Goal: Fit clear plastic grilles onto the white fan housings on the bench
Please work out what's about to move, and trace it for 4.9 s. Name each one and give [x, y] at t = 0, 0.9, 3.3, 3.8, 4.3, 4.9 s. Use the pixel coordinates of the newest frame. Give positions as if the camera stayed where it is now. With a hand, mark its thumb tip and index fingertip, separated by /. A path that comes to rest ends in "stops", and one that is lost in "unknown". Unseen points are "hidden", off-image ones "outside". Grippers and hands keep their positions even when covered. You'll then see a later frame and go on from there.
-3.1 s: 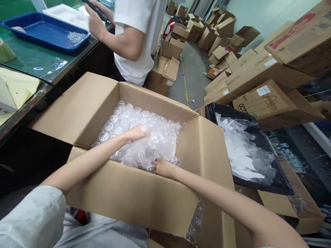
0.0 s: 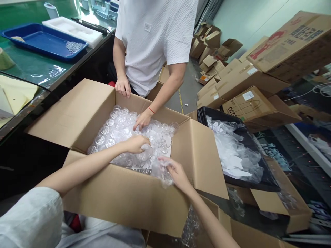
thin clear plastic wrap: [162, 171] [181, 151] hidden hidden hidden hidden
clear plastic grille: [146, 147] [139, 129] hidden outside stops
left hand: [141, 149]/[148, 149] [150, 141]/[150, 138] unknown
right hand: [164, 163]/[156, 160] [184, 149]/[182, 150] unknown

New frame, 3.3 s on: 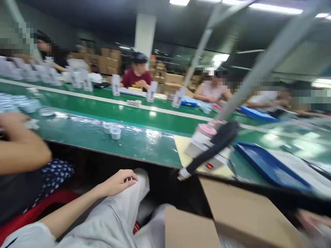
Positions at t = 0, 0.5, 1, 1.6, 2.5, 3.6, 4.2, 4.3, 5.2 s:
white fan housing: [116, 132] [112, 131] [128, 156] [141, 180] [142, 182] [174, 177] [158, 188] [158, 188] [154, 188]
clear plastic grille: hidden hidden hidden [151, 190] [153, 196] [176, 188] [165, 205] [165, 203] [160, 202]
left hand: [135, 181]/[137, 184] [109, 133]/[120, 134] [132, 149]/[134, 159] [141, 198]/[149, 184] [134, 203]/[152, 180] [170, 178]/[173, 172] [147, 203]/[166, 188] [145, 204]/[165, 187] [141, 205]/[162, 185]

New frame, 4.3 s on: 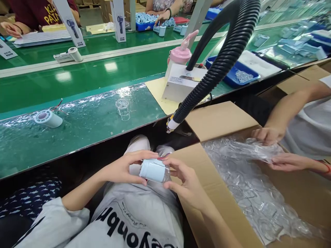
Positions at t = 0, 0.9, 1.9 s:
white fan housing: [153, 170] [149, 173] [162, 140]
clear plastic grille: [166, 173] [161, 176] [168, 145]
left hand: [146, 187]/[160, 157] [143, 192]/[156, 157] [160, 147]/[161, 132]
right hand: [161, 184]/[161, 164] [164, 168]/[157, 166] [172, 135]/[163, 141]

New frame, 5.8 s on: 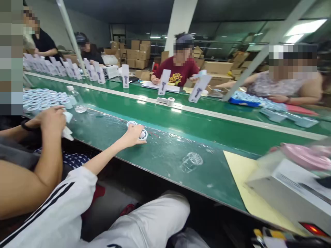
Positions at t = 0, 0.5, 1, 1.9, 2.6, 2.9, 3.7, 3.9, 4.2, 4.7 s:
white fan housing: [142, 135] [176, 239] [185, 231] outside outside outside outside outside outside outside
clear plastic grille: hidden [197, 238] outside outside outside outside outside outside outside outside
left hand: [149, 144]/[144, 135] [188, 238]/[192, 243] outside/[199, 228] outside/[211, 243] outside outside outside outside outside/[206, 243] outside/[210, 246]

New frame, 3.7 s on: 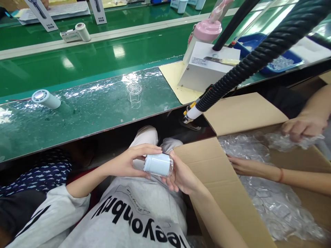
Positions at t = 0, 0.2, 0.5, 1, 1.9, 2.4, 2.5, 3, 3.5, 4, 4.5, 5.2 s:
white fan housing: [157, 165] [156, 161] [156, 161] [157, 164] [155, 163] [115, 103] [93, 64] [102, 60] stops
white fan housing: [46, 99] [46, 99] [46, 99] [46, 99] [46, 99] [46, 99] [46, 99] [46, 99] [82, 123] [128, 153] [138, 148] [141, 152]
clear plastic grille: [134, 95] [134, 95] [134, 95] [134, 95] [134, 95] [134, 95] [134, 95] [136, 98] [128, 129] [148, 135] [151, 147] [154, 153]
clear plastic grille: [168, 166] [166, 163] [163, 163] [164, 166] [162, 164] [122, 101] [99, 61] [102, 62] stops
left hand: [150, 179]/[164, 153] [152, 176]/[161, 150] [153, 173]/[158, 147] [150, 178]/[161, 147] [148, 173]/[154, 142] [117, 108]/[107, 90] [100, 73]/[86, 56] [77, 65]/[71, 56] unknown
right hand: [168, 148]/[159, 171] [172, 152]/[157, 164] [161, 175]/[164, 160] [160, 179]/[160, 156] [157, 177]/[158, 152] [139, 130]/[140, 120] [130, 116]/[137, 102] [126, 100]/[136, 94] [131, 116]/[131, 121] [145, 144]/[137, 134] [148, 150]/[150, 156] [148, 163]/[146, 151]

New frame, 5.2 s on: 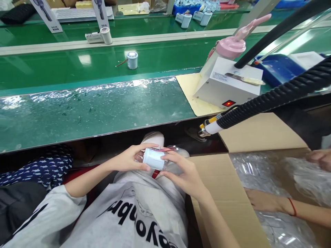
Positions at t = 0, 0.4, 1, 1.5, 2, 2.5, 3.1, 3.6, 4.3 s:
white fan housing: [154, 159] [154, 163] [154, 164] [155, 166] [153, 161] [156, 164] [155, 166] [156, 162] [146, 86]
clear plastic grille: [167, 162] [167, 165] [165, 166] [165, 168] [160, 162] [162, 165] [161, 168] [163, 164] [153, 86]
left hand: [152, 172]/[160, 147] [150, 181]/[163, 151] [148, 180]/[163, 152] [148, 180]/[163, 153] [151, 173]/[157, 149] [148, 178]/[160, 150] [149, 184]/[161, 151] [156, 178]/[161, 150] [149, 95]/[144, 78]
right hand: [160, 171]/[159, 159] [162, 173]/[162, 157] [167, 162]/[162, 157] [167, 151]/[158, 162] [167, 159]/[162, 153] [162, 178]/[157, 157] [166, 163]/[156, 157] [161, 179]/[162, 152] [220, 165]/[214, 160]

